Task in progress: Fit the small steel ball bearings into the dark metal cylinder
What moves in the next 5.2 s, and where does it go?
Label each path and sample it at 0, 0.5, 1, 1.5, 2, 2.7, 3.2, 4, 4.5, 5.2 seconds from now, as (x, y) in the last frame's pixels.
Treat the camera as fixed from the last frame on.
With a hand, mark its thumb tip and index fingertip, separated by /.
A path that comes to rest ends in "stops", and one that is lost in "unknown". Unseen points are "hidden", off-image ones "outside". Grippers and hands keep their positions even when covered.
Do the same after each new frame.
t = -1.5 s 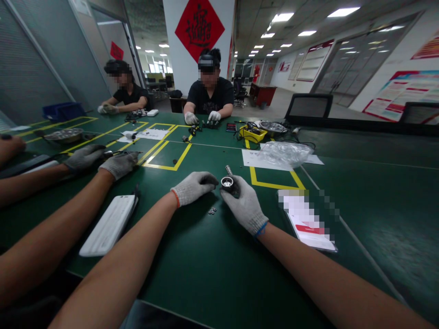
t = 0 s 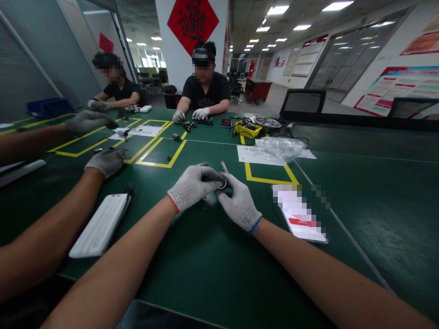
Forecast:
dark metal cylinder with silver shaft: (224, 182) (223, 184) (223, 184) (225, 179) (227, 181) (229, 183) stops
left hand: (223, 184)/(223, 184) (219, 186)/(219, 186) (219, 185)/(219, 187) (204, 196)/(208, 193) (210, 180)/(211, 177) (227, 187)/(227, 187) (227, 185)/(223, 183) (209, 203)/(212, 205) (213, 207)/(211, 204) (207, 196)/(207, 195)
right hand: (217, 190)/(211, 175) (215, 191)/(211, 172) (216, 191)/(210, 174) (218, 184)/(217, 172) (217, 185)/(220, 180) (219, 189)/(219, 184) (221, 191)/(220, 185) (223, 181)/(227, 182) stops

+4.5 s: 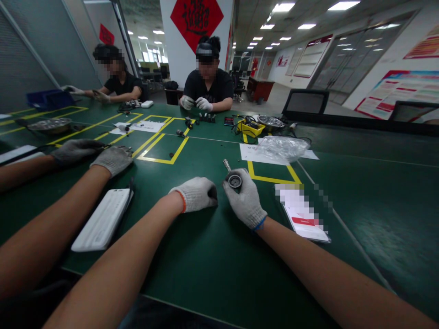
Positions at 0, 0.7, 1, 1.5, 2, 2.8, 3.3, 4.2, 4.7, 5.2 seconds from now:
left hand: (215, 204)/(213, 201) (209, 193)/(209, 192) (214, 198)/(213, 196) (211, 187)/(212, 187) (216, 180)/(220, 177) (224, 181)/(227, 179) (233, 184)/(234, 182) (229, 185)/(229, 185) (223, 180)/(232, 181) (224, 185)/(233, 186)

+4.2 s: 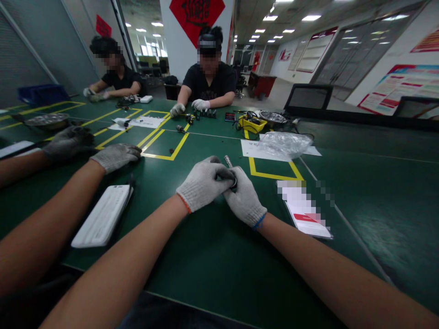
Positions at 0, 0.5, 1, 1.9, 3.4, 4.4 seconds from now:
left hand: (230, 181)/(230, 181) (224, 176)/(233, 178) (225, 181)/(234, 183) (225, 183)/(229, 181) (213, 158)/(211, 154) (221, 147)/(221, 146)
right hand: (222, 185)/(222, 179) (224, 180)/(225, 177) (224, 183)/(225, 176) (223, 181)/(224, 176) (221, 178)/(225, 175) (219, 177)/(221, 174)

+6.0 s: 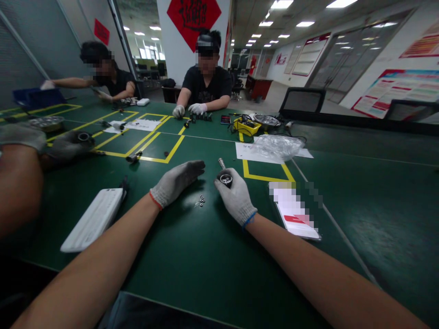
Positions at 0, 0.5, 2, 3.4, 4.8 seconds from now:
left hand: (193, 165)/(205, 162) (190, 154)/(214, 168) (201, 205)/(206, 203) (197, 201)/(203, 199) (198, 200)/(203, 200)

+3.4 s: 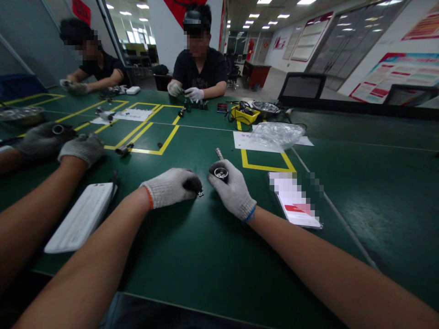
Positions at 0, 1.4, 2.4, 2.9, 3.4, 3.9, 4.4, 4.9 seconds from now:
left hand: (194, 194)/(199, 191) (195, 192)/(200, 192) (200, 199)/(196, 191) (199, 199)/(197, 193) (203, 200)/(197, 192) (212, 192)/(197, 185) (211, 189)/(199, 189) (210, 190)/(201, 188)

